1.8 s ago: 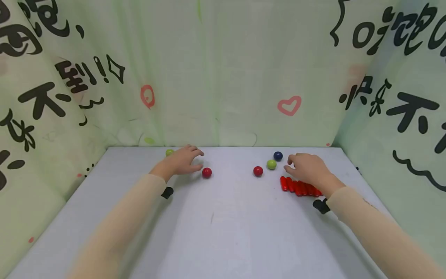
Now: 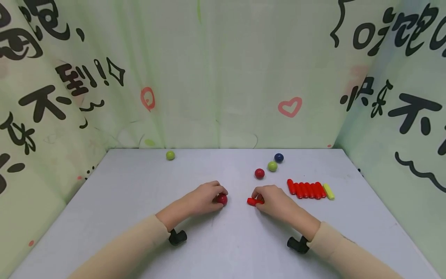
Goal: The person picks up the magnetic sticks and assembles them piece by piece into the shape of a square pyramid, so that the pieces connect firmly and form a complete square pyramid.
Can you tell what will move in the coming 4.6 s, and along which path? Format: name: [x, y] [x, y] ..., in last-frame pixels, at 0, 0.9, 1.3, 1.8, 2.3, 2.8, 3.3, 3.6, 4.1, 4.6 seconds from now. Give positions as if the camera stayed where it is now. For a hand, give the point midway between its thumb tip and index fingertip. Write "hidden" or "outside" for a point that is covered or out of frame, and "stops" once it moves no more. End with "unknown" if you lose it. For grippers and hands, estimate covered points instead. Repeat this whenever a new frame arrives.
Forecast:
red magnetic ball: [259, 174] [259, 174] [259, 174] [259, 174] [259, 174] [259, 173] [258, 174] [259, 175] [260, 182] [260, 193]
red magnetic stick: [254, 201] [240, 202] stops
right hand: [261, 201] [245, 202] [245, 202] [244, 201] [251, 188] [263, 174] [262, 173] [263, 174] [264, 182] [263, 194]

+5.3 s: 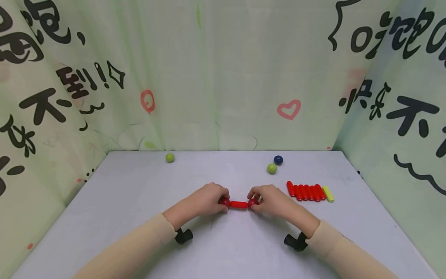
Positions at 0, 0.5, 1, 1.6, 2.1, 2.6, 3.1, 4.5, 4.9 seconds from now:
red magnetic ball: [226, 203] [226, 203] [226, 203] [227, 203] [226, 201] [225, 200] [225, 200] [219, 187] [219, 186]
red magnetic stick: [291, 188] [291, 188] [290, 187] [289, 185] [281, 190] [264, 192] [255, 201] [242, 208] [239, 208]
right hand: [255, 203] [258, 199] [281, 186] [293, 185] [286, 191] [267, 189] [261, 191] [278, 174] [276, 168]

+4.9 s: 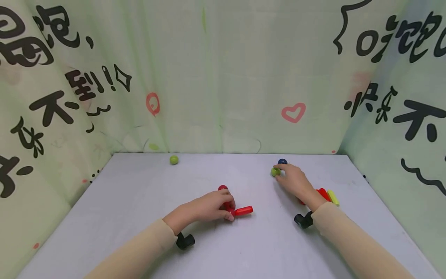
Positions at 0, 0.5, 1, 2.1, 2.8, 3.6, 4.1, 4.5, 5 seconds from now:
red magnetic ball: [223, 188] [223, 188] [223, 188] [230, 183] [234, 182] [246, 186] [247, 186] [247, 187] [248, 191]
green magnetic ball: [275, 172] [266, 192] [259, 207] [249, 216] [246, 216] [231, 219] stops
red magnetic stick: hidden hidden hidden [228, 193] [228, 190] [237, 190] stops
red magnetic stick: [243, 211] [244, 211] [244, 211] [236, 211] [237, 211] [227, 207] stops
red magnetic stick: [302, 195] [302, 195] [302, 195] [302, 195] [300, 193] [267, 206] [251, 213] [245, 215] [244, 215]
left hand: [240, 213] [240, 214] [241, 214] [235, 207] [249, 215] [237, 212] [236, 213] [236, 212] [240, 213]
right hand: [280, 171] [270, 191] [263, 206] [261, 210] [306, 195] [271, 206] [254, 212] [249, 214] [248, 214]

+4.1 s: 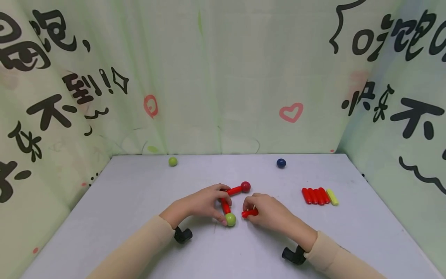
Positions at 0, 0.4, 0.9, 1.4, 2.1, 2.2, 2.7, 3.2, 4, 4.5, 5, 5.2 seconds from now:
blue magnetic ball: [281, 164] [281, 164] [281, 164] [281, 164] [281, 164] [280, 163] [282, 170] [278, 191] [260, 208] [257, 215] stops
red magnetic stick: [249, 213] [244, 215] [243, 216] [243, 217] [244, 218] [245, 218] [242, 217] stops
right hand: [253, 213] [248, 215] [247, 215] [259, 205] [284, 168] [284, 166] [284, 170] [278, 191] [261, 210] [257, 215] [263, 205] [283, 197]

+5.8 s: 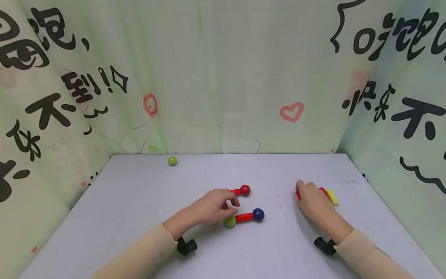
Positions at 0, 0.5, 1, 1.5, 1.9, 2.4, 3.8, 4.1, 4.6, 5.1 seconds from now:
red magnetic ball: [245, 190] [245, 190] [238, 196] [238, 200] [239, 201] [233, 200] stops
green magnetic ball: [230, 222] [230, 221] [242, 232] [256, 237] [257, 236] [263, 230] stops
blue magnetic ball: [258, 215] [258, 215] [262, 214] [265, 207] [265, 208] [260, 201] stops
red magnetic stick: [236, 192] [235, 193] [231, 202] [232, 213] stops
red magnetic stick: [224, 207] [226, 210] [231, 224] [241, 231] [241, 231] [247, 229] stops
red magnetic stick: [245, 218] [244, 218] [253, 222] [261, 222] [261, 222] [262, 215] stops
red magnetic stick: [298, 194] [273, 191] [253, 198] [250, 204] [252, 205] [246, 201] stops
red magnetic stick: [312, 194] [312, 194] [312, 194] [312, 194] [312, 194] [312, 194] [309, 194] [304, 197] [282, 196] [266, 191]
left hand: [243, 209] [235, 204] [237, 212] [241, 208] [243, 205] [240, 222] [213, 187] [219, 194] [236, 210] [237, 211]
right hand: [303, 195] [278, 193] [259, 199] [259, 202] [266, 204] [263, 202] [309, 193] [305, 196] [283, 193] [271, 187]

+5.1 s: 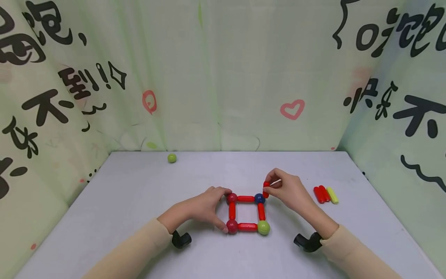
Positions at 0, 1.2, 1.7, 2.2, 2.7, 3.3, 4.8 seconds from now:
red magnetic ball: [232, 198] [233, 198] [227, 200] [219, 202] [219, 206] [230, 216] [234, 222]
red magnetic ball: [232, 227] [232, 227] [232, 227] [233, 229] [243, 226] [261, 222] [265, 222]
green magnetic ball: [263, 228] [263, 228] [262, 223] [258, 214] [259, 205] [260, 195] [258, 195]
blue magnetic ball: [259, 199] [260, 200] [254, 195] [242, 191] [237, 188] [233, 191] [231, 195]
red magnetic stick: [232, 212] [232, 211] [229, 212] [225, 214] [231, 215] [245, 219] [249, 222]
red magnetic stick: [247, 227] [248, 227] [247, 224] [245, 222] [251, 214] [261, 207] [261, 208]
red magnetic stick: [261, 212] [261, 212] [257, 207] [250, 202] [248, 197] [247, 193] [244, 195]
red magnetic stick: [246, 199] [247, 199] [241, 197] [232, 196] [230, 196] [232, 201] [233, 208]
red magnetic stick: [266, 190] [262, 190] [256, 185] [243, 182] [237, 179] [232, 182] [230, 187]
red magnetic stick: [318, 195] hidden [316, 192] [309, 194] [294, 196] [270, 186] [260, 185]
left hand: [236, 209] [240, 211] [236, 209] [225, 202] [227, 206] [237, 216] [236, 192]
right hand: [271, 185] [301, 190] [317, 190] [311, 193] [296, 192] [275, 182] [317, 187]

